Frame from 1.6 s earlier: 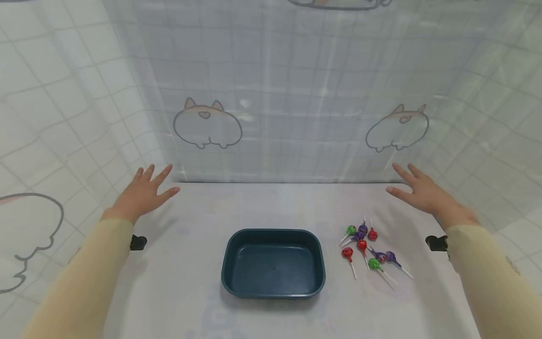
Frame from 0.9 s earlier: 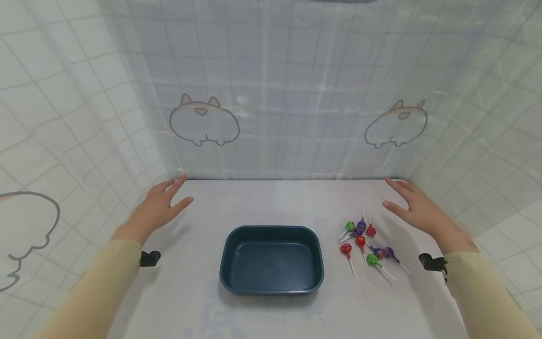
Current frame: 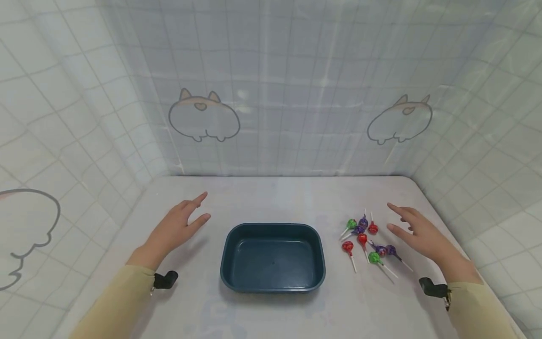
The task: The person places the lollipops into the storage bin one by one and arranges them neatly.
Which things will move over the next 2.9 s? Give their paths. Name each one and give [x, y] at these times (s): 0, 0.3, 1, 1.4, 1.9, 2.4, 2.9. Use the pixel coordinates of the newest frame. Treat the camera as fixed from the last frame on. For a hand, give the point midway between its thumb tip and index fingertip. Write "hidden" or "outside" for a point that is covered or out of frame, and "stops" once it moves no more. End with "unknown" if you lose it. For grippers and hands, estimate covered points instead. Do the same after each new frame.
purple lollipop: [394, 252] [394, 252] [394, 252] [394, 252] [392, 248] [388, 238] [363, 232]
left hand: [198, 207] [205, 214] [221, 230] [225, 235] stops
right hand: [384, 217] [383, 227] [379, 240] [381, 246] [381, 251] [377, 238] [354, 234]

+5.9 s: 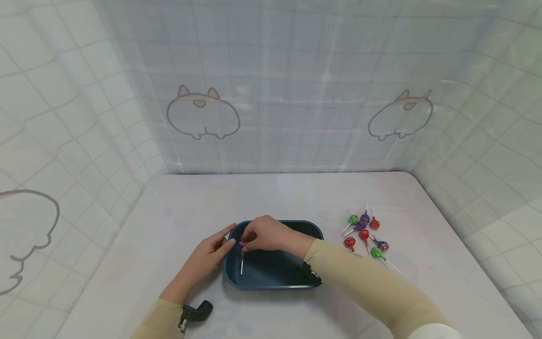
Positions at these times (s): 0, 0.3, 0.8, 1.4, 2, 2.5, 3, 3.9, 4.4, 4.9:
right hand: [234, 250] [232, 255] [229, 259] [228, 260] [229, 259] [234, 246] [254, 224] [320, 213] [353, 218] [372, 225]

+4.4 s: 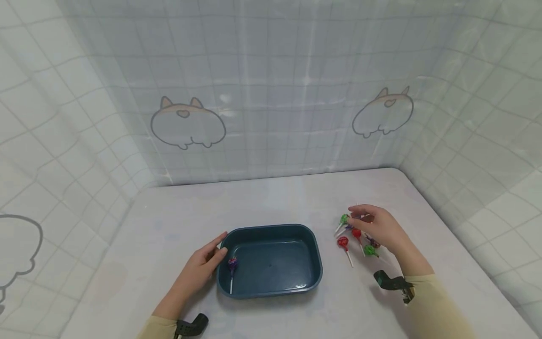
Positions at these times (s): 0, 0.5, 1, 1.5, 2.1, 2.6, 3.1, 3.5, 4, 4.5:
purple lollipop: [373, 242] [373, 242] [373, 242] [373, 241] [376, 235] [382, 226] [378, 224] [366, 223] [352, 221] [326, 220]
right hand: [343, 217] [363, 223] [367, 235] [367, 243] [371, 239] [377, 228] [369, 223] [360, 222] [344, 220] [319, 220]

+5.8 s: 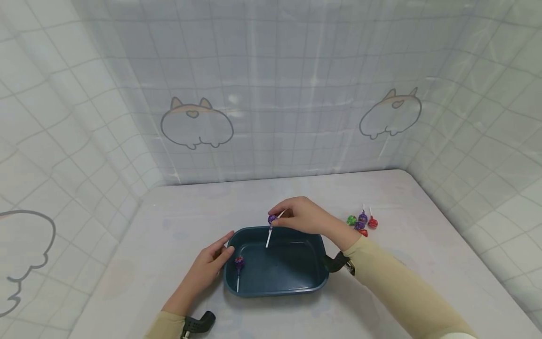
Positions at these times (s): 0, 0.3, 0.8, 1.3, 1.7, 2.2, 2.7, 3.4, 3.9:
purple lollipop: [272, 222] [259, 225] [250, 238] [247, 252] [247, 256] stops
right hand: [263, 222] [250, 226] [241, 239] [237, 253] [237, 259] [237, 259] [238, 254] [260, 222] [286, 211]

